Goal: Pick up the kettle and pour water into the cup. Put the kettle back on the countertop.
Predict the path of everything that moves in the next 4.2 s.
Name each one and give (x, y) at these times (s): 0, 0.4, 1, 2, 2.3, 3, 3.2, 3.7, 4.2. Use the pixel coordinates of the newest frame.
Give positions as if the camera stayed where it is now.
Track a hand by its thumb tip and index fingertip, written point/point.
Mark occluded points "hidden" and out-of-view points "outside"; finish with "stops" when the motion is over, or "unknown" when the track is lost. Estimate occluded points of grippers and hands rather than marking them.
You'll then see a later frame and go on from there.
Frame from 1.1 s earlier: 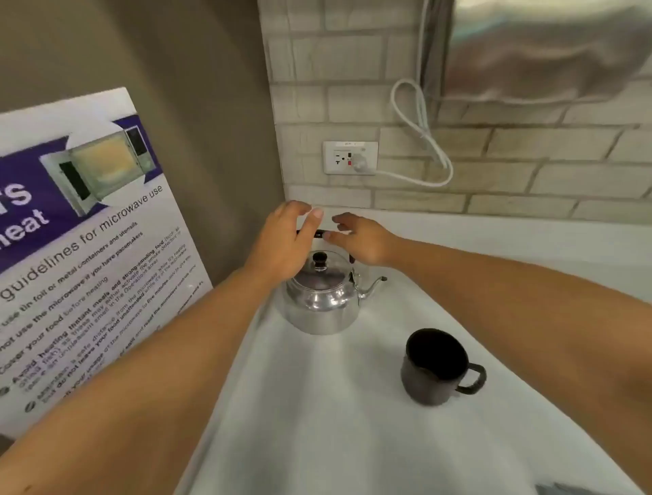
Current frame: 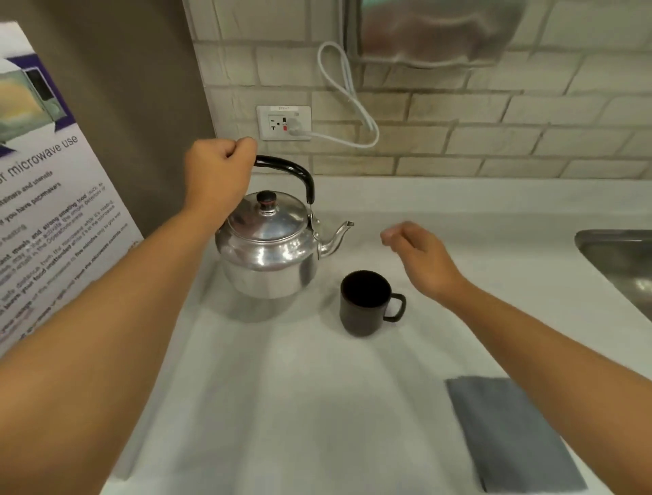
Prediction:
silver kettle with black handle: (268, 246) (274, 295) (275, 278) (277, 262) (279, 261) (284, 270) (283, 274) (262, 252) (264, 245)
left hand: (244, 149)/(236, 178) (260, 187)/(242, 212) (296, 181)/(277, 202) (318, 162)/(299, 184) (323, 164)/(301, 183) (301, 174)/(280, 192) (289, 177)/(270, 196) (244, 154)/(232, 176) (250, 176)/(237, 190)
right hand: (388, 233)/(381, 240) (402, 293)/(394, 314) (400, 294)/(401, 306) (401, 295)/(403, 309) (401, 295)/(405, 310) (403, 295)/(400, 315) (402, 294)/(401, 315) (352, 204)/(348, 201) (283, 194)/(280, 192)

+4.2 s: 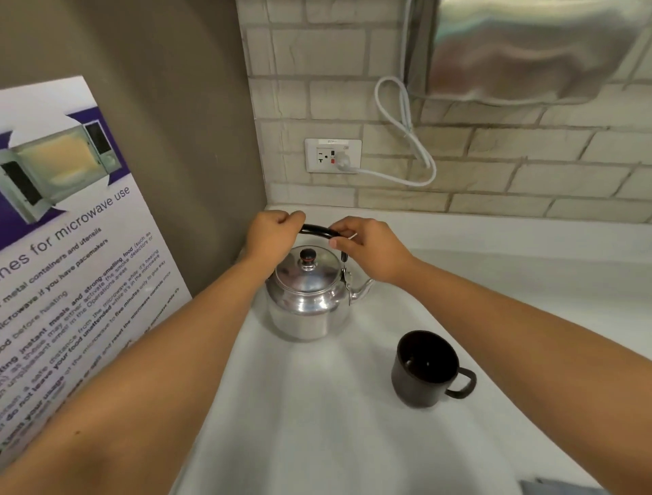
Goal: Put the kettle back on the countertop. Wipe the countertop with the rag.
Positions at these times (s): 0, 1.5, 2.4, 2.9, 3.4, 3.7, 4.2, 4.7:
gray folded rag: (558, 489) (558, 489) outside (473, 364) (528, 474) (379, 491) (326, 393) outside
left hand: (297, 216)/(283, 232) (306, 243)/(302, 239) (388, 471)/(356, 405) (392, 485)/(359, 419) (385, 477)/(359, 418) (308, 463)/(305, 419) (280, 479)/(282, 432) (372, 489)/(346, 421)
right hand: (332, 239)/(328, 235) (303, 271)/(314, 240) outside/(539, 484) (471, 393)/(465, 357) outside/(512, 458) outside/(346, 487) (291, 427)/(292, 382) outside/(533, 478)

